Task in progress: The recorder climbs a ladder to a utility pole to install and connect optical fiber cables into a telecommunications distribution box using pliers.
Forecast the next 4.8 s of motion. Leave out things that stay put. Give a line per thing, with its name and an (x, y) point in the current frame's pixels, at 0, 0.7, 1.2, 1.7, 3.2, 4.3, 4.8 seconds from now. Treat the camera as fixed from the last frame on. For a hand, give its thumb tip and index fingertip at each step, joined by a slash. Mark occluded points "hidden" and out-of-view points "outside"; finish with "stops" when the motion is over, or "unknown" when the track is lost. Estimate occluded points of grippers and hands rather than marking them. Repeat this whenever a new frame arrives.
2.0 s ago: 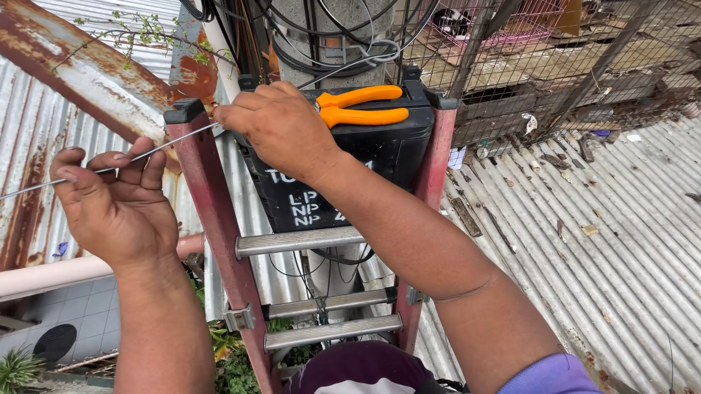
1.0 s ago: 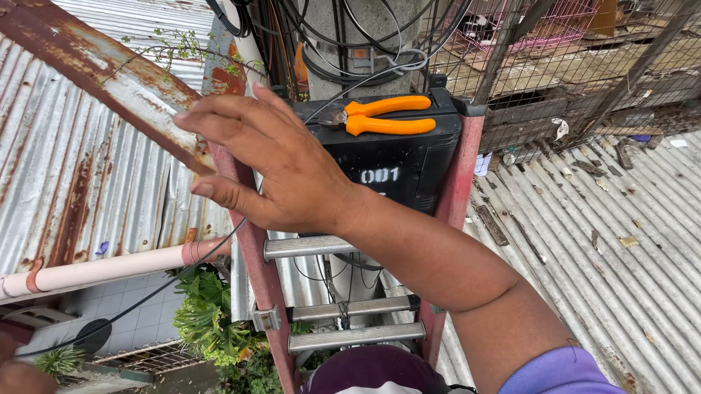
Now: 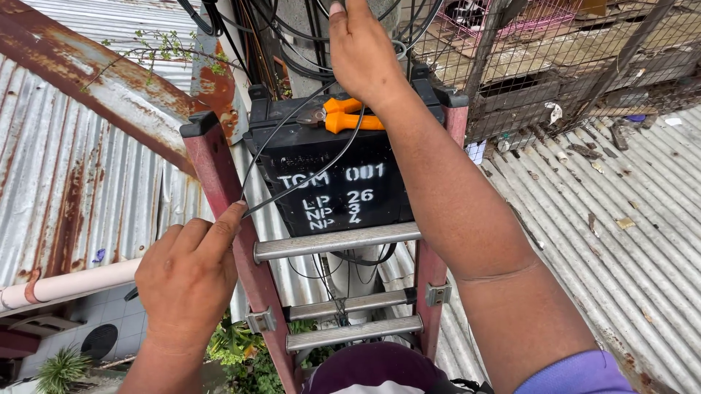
thin black fiber cable: (268, 201) (268, 203) (259, 197) (261, 197) (237, 212) (99, 175) (126, 179)
left hand: (223, 234)/(241, 204) (232, 229)/(248, 201) (225, 230)/(235, 200) (226, 230)/(235, 201) (199, 241)/(200, 225) (275, 93)/(265, 73) outside
right hand: (335, 8)/outside (346, 10)/(354, 24) (350, 9)/(352, 26) (359, 15)/(353, 20) (339, 35)/(327, 39) (349, 31)/(340, 46) (350, 15)/(337, 17)

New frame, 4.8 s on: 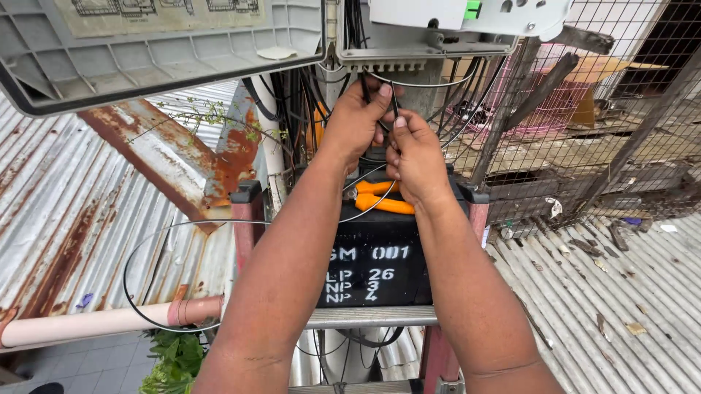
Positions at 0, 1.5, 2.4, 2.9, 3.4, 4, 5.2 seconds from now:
thin black fiber cable: (181, 224) (193, 254) (191, 272) (167, 295) (166, 301) (176, 296) (190, 271)
left hand: (391, 78)/(392, 81) (377, 93)/(380, 103) (379, 100)/(381, 98) (371, 65)/(367, 32) (386, 59)/(370, 49) (365, 109)/(356, 100) (353, 144)/(345, 137)
right hand: (399, 110)/(387, 110) (384, 109)/(380, 104) (384, 113)/(378, 96) (385, 106)/(391, 103) (379, 115)/(384, 111) (375, 114)/(377, 108) (379, 120)/(388, 120)

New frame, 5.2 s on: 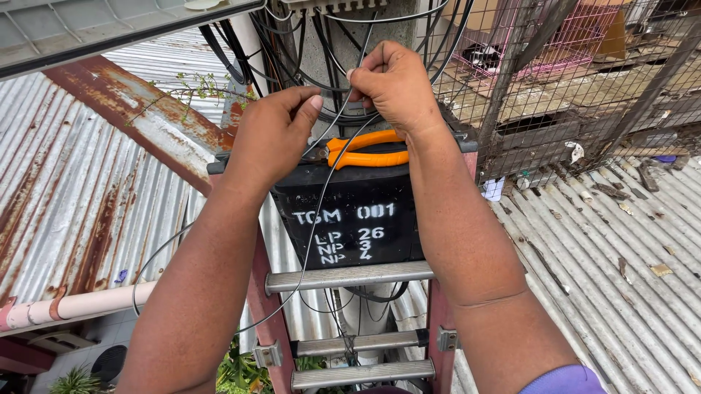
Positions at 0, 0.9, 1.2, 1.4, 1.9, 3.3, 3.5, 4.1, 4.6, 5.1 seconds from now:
orange-handled pliers: (350, 151) (344, 165) (392, 183) (430, 258) (358, 337) (354, 345) (355, 351) (369, 369) (367, 375) (365, 377)
thin black fiber cable: (164, 245) (299, 245) (291, 260) (289, 268) (268, 318) (268, 323) (268, 323) (273, 327) stops
left hand: (319, 98)/(314, 93) (285, 295)/(305, 280) (297, 306)/(314, 287) (295, 314)/(310, 302) (304, 344)/(314, 336) (313, 360)/(316, 353) (317, 361)/(317, 360) (332, 376)/(327, 378) (321, 374)/(325, 374) (324, 381)/(323, 385)
right hand: (349, 69)/(359, 69) (358, 200)/(372, 164) (407, 210)/(424, 185) (440, 295)/(431, 275) (376, 356)/(356, 336) (374, 364)/(355, 346) (356, 369)/(349, 324) (369, 383)/(361, 362) (367, 391)/(372, 372) (368, 389)/(364, 381)

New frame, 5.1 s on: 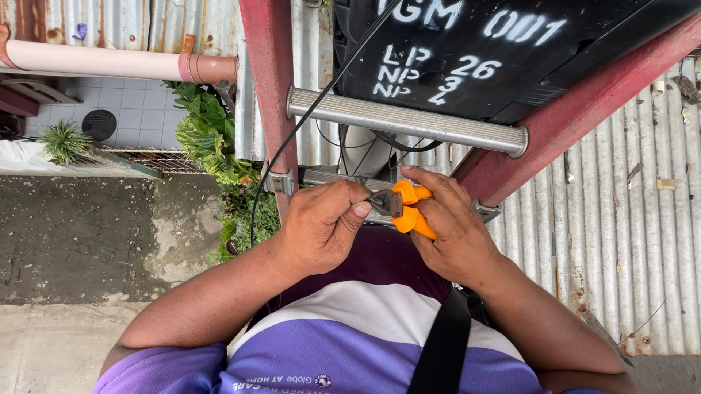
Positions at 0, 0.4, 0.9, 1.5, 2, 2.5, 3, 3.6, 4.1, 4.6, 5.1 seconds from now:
orange-handled pliers: (409, 208) (409, 208) (408, 209) (406, 226) (411, 214) (408, 214) (407, 199) (578, 84) hidden hidden hidden
thin black fiber cable: (306, 118) (305, 114) (307, 112) (305, 108) (306, 111) (310, 117) (306, 120) (107, 239) (72, 95) (66, 85) (74, 118)
left hand: (370, 203)/(364, 206) (371, 201)/(364, 200) (373, 201)/(365, 199) (370, 214)/(362, 208) (363, 197)/(359, 190) (348, 205)/(347, 197) (361, 195)/(355, 179) (359, 189)/(359, 175) (348, 163)/(354, 150) (353, 173)/(353, 163) (358, 181)/(361, 168)
right hand: (408, 221)/(407, 212) (408, 223)/(405, 211) (407, 225)/(407, 212) (412, 247)/(399, 233) (416, 243)/(403, 233) (411, 242)/(400, 232) (410, 231)/(395, 214) (545, 119)/(614, 70) unknown

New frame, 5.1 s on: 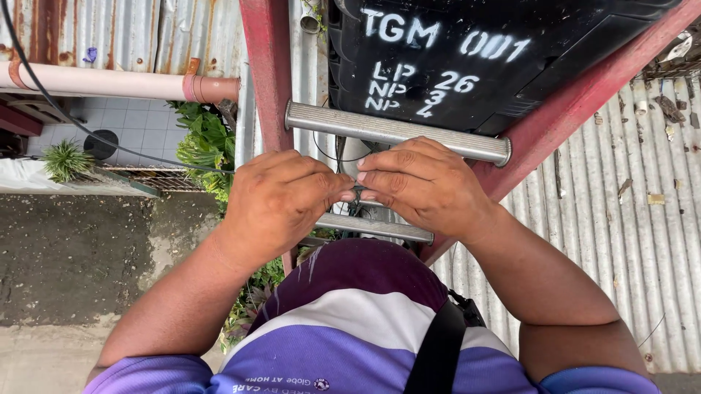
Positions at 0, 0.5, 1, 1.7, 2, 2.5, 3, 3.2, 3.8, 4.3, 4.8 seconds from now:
thin black fiber cable: (99, 138) (183, 134) (197, 150) (227, 154) (225, 155) (196, 162) (177, 188) (180, 172) (172, 217) (182, 176) (183, 192)
left hand: (345, 195)/(347, 182) (326, 236)/(338, 231) (336, 211)/(345, 201) (324, 232)/(331, 216) (326, 234)/(333, 212) (327, 227)/(279, 181) (325, 217)/(331, 203) (327, 220)/(331, 209) (328, 217)/(324, 209) (317, 217)/(320, 210) (313, 214)/(307, 208)
right hand: (362, 200)/(363, 179) (366, 243)/(363, 251) (357, 215)/(345, 219) (337, 235)/(334, 241) (338, 236)/(345, 238) (336, 222)/(339, 226) (330, 219)/(339, 220) (329, 224)/(339, 222) (326, 221)/(338, 219) (324, 227)/(338, 219) (322, 232)/(340, 226)

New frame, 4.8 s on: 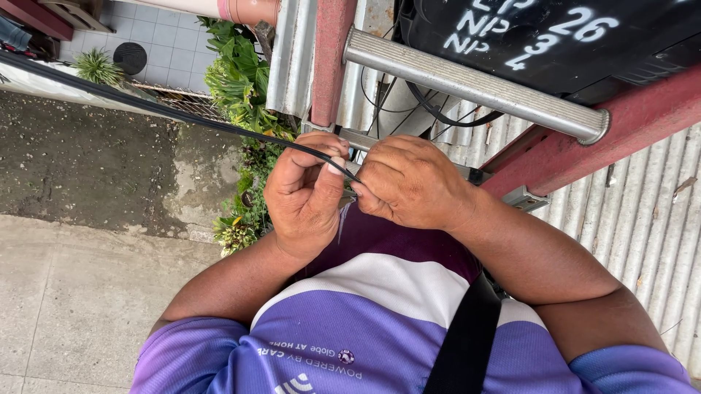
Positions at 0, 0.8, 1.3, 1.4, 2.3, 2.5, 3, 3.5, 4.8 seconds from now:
thin black fiber cable: (197, 119) (190, 161) (190, 171) (188, 170) (213, 102) (239, 95) (277, 98) (266, 93) (351, 47)
left hand: (340, 165)/(335, 157) (360, 170)/(350, 159) (364, 184)/(351, 173) (365, 185)/(355, 174) (322, 148)/(319, 141) (324, 136)/(321, 126) (372, 146)/(365, 140) (394, 173)/(385, 165) outside
right hand: (348, 186)/(368, 183) (356, 185)/(360, 182) (361, 201)/(360, 199) (360, 202)/(359, 200) (408, 210)/(410, 209) (428, 209)/(435, 215) (452, 214)/(442, 209) (392, 197)/(392, 177) (456, 242)/(452, 235)

